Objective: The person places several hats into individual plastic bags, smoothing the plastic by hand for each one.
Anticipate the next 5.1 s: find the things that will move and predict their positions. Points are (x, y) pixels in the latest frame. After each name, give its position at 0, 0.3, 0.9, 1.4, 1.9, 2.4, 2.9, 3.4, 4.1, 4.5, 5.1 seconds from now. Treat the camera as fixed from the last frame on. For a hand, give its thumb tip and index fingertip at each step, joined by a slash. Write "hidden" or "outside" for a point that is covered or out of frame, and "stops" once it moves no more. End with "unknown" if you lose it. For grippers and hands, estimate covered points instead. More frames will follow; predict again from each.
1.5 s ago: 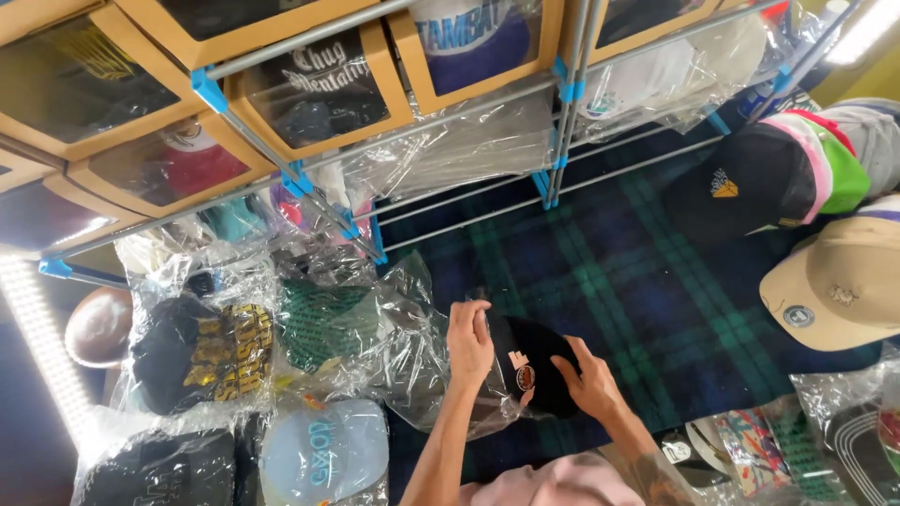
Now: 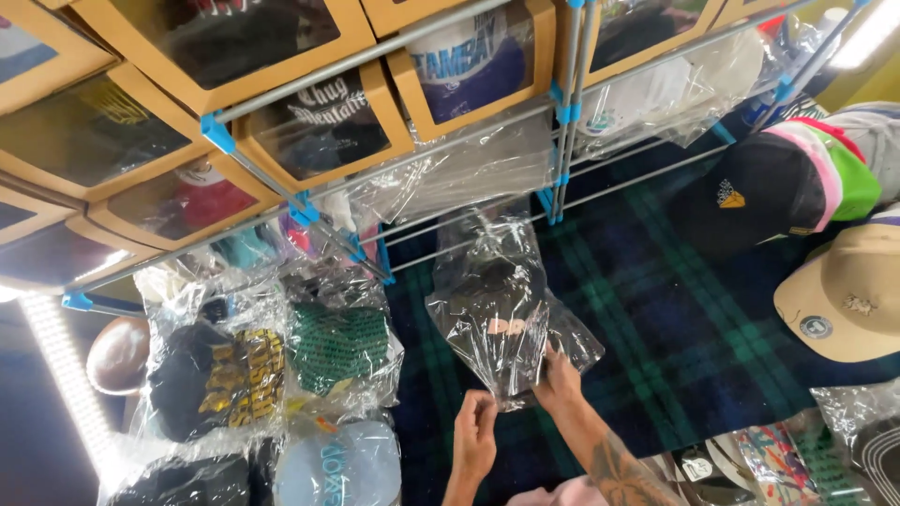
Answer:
black cap with pink lettering: (501, 326) (517, 328) (530, 330) (536, 317) (521, 322) (523, 330) (550, 302) (528, 292) (525, 331) (525, 337) (528, 351)
clear plastic bag: (503, 309) (525, 317) (534, 314) (540, 322) (531, 330) (538, 335) (565, 319) (546, 343) (545, 386) (541, 387) (537, 393)
left hand: (493, 402)/(496, 409) (490, 418)/(479, 400) (582, 345)/(585, 348) (523, 401)/(526, 402) (534, 418)/(504, 394) (587, 342)/(597, 343) (577, 398)/(527, 351) (505, 402)/(502, 391) (464, 361)/(472, 368) (485, 366)/(461, 361) (483, 394)/(456, 362)
right hand: (553, 343)/(550, 349) (568, 339)/(570, 337) (557, 353)/(569, 327) (572, 352)/(580, 322) (560, 330)/(573, 316) (560, 350)/(560, 346) (590, 332)/(601, 307) (558, 351)/(573, 309) (626, 494)/(606, 480) (587, 363)/(599, 368) (600, 379)/(611, 351)

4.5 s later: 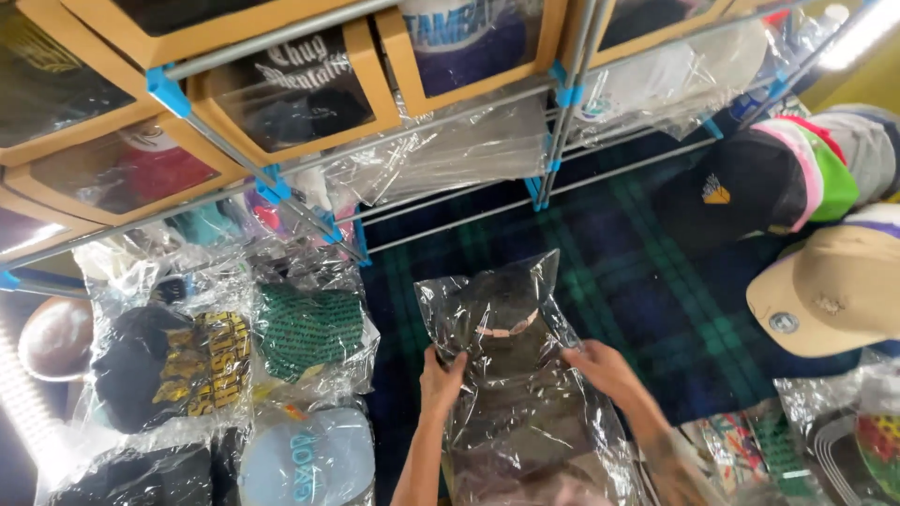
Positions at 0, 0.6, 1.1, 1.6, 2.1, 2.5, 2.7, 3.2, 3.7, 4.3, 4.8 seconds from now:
black cap with pink lettering: (503, 323) (507, 337) (503, 305) (496, 340) (495, 344) (495, 344) (495, 344) (489, 336) (468, 322) (420, 332) (236, 457)
clear plastic bag: (517, 372) (515, 380) (504, 310) (496, 340) (495, 344) (495, 344) (495, 344) (489, 336) (468, 322) (428, 330) (241, 450)
left hand: (462, 352)/(437, 346) (461, 382)/(433, 348) (423, 312)/(414, 300) (480, 414)/(449, 398) (494, 367)/(463, 336) (496, 368)/(466, 339) (479, 367)/(447, 340) (449, 366)/(444, 362) (434, 379)/(425, 371) (377, 396)/(372, 380) outside
right hand: (564, 350)/(574, 353) (576, 366)/(587, 337) (569, 265)/(573, 263) (584, 381)/(576, 367) (511, 353)/(537, 312) (510, 355)/(542, 315) (519, 351)/(545, 312) (559, 330)/(561, 322) (500, 332)/(499, 322) (467, 374)/(469, 352) (316, 409)/(310, 393)

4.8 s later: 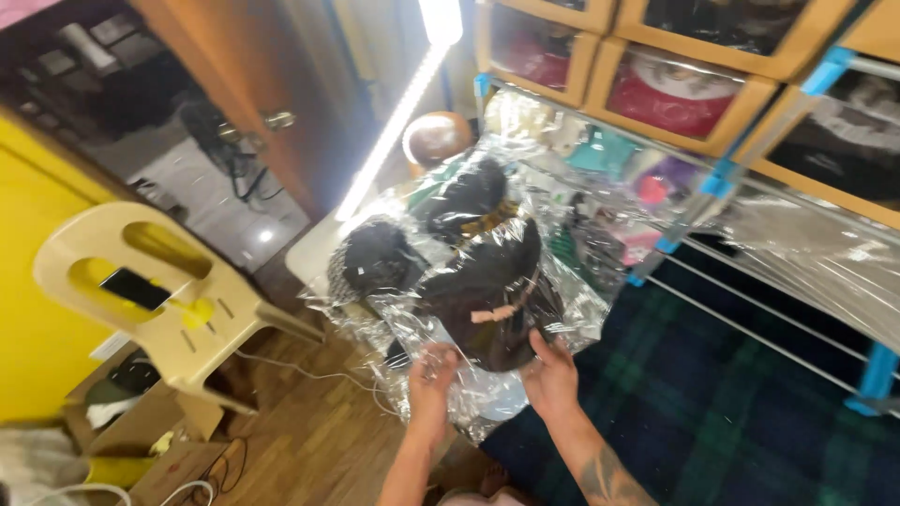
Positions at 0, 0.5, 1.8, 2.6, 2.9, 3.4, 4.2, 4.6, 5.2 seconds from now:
black cap with pink lettering: (492, 309) (424, 300) (499, 301) stops
clear plastic bag: (499, 309) (423, 299) (506, 301) stops
clear plastic bag: hidden hidden hidden (888, 319) (893, 320) (753, 417) (685, 471) (720, 505) (702, 486)
left hand: (454, 353)/(453, 352) (436, 302)/(413, 267) (796, 380)/(830, 348) (866, 323)/outside (844, 320)/outside (852, 329)/outside (679, 410)/(681, 408) (719, 464)/(719, 468) (698, 455)/(691, 437)
right hand: (533, 334)/(533, 319) (447, 312)/(459, 320) (843, 394)/(835, 384) (862, 389)/(854, 383) (883, 374)/(867, 369) outside outside (733, 464)/(709, 457) (719, 457)/(700, 449)

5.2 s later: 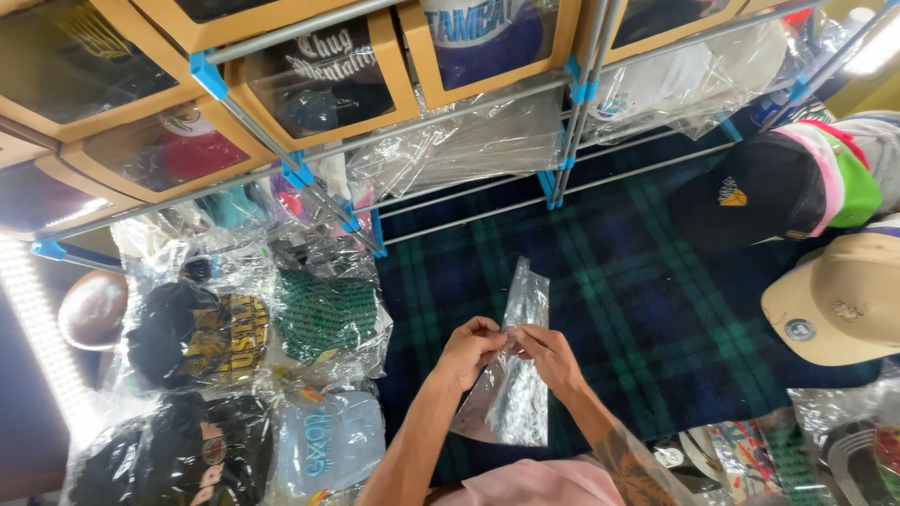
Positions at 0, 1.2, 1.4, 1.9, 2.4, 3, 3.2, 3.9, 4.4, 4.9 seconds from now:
clear plastic bag: (515, 368) (510, 343) (506, 316) (473, 317) (492, 296) stops
beige cap: (838, 302) (838, 302) (838, 302) (838, 302) (838, 302) (838, 302) (838, 302) (818, 312) (803, 320) (577, 331)
left hand: (511, 339)/(499, 331) (385, 347)/(378, 343) (396, 366)/(394, 361) (470, 416)/(471, 409) (487, 384)/(476, 357) (503, 375)/(481, 346) (556, 326)/(541, 285) (785, 317)/(750, 283) (731, 328)/(718, 323) (510, 393)/(493, 361)
right hand: (518, 330)/(508, 334) (610, 305)/(600, 307) (607, 290)/(602, 286) (536, 322)/(539, 319) (555, 302)/(556, 285) (546, 339)/(553, 319) (608, 315)/(623, 297) (785, 342)/(799, 367) (761, 374)/(781, 360) (619, 373)/(613, 354)

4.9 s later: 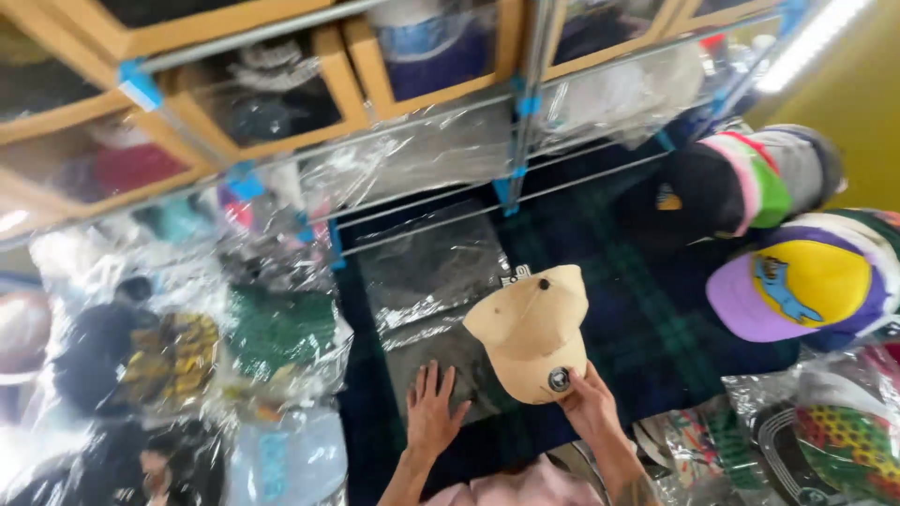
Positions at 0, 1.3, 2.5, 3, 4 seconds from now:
beige cap: (532, 332) (454, 336) (454, 373) (531, 286) (564, 405)
left hand: (469, 398)/(452, 367) (443, 396)/(430, 371) (432, 296)/(428, 275) (478, 411)/(474, 378) (463, 377)/(461, 381)
right hand: (572, 370)/(565, 352) (475, 360)/(468, 369) (499, 349)/(499, 344) (554, 343)/(559, 328) (621, 403)/(605, 390)

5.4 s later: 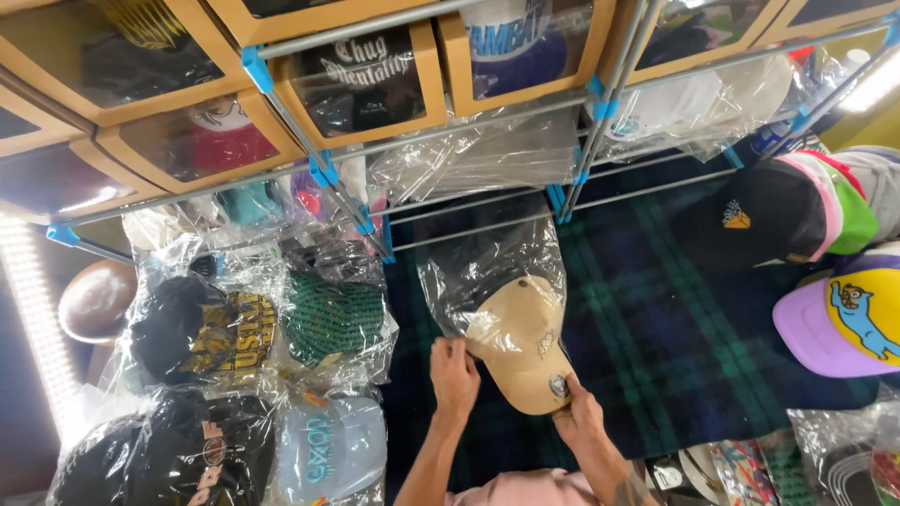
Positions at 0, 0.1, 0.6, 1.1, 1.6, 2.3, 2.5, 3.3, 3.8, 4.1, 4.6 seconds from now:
clear plastic bag: (492, 281) (478, 277) (474, 304) (532, 312) (535, 326) (499, 340) (501, 345) (486, 357) (496, 369) (503, 356) (483, 279)
beige cap: (523, 342) (529, 334) (515, 328) (520, 305) (515, 299) (482, 311) (472, 316) (472, 316) (479, 310) (483, 302) (479, 265)
left hand: (461, 357)/(468, 345) (481, 375)/(491, 362) (544, 314)/(543, 287) (609, 380)/(624, 376) (511, 401)/(526, 405) (439, 393)/(424, 384) (506, 407)/(479, 408) (474, 380)/(452, 352) (420, 347)/(424, 356) (428, 325)/(405, 306) (416, 294)/(416, 292)
right hand: (572, 374)/(565, 376) (576, 371)/(571, 376) (565, 357)/(562, 357) (568, 365)/(569, 342) (547, 356)/(548, 347) (519, 363)/(522, 342) (501, 385)/(490, 376) (519, 342)/(527, 311) (545, 319)/(550, 334) (552, 296)/(559, 278) (559, 254)/(560, 251)

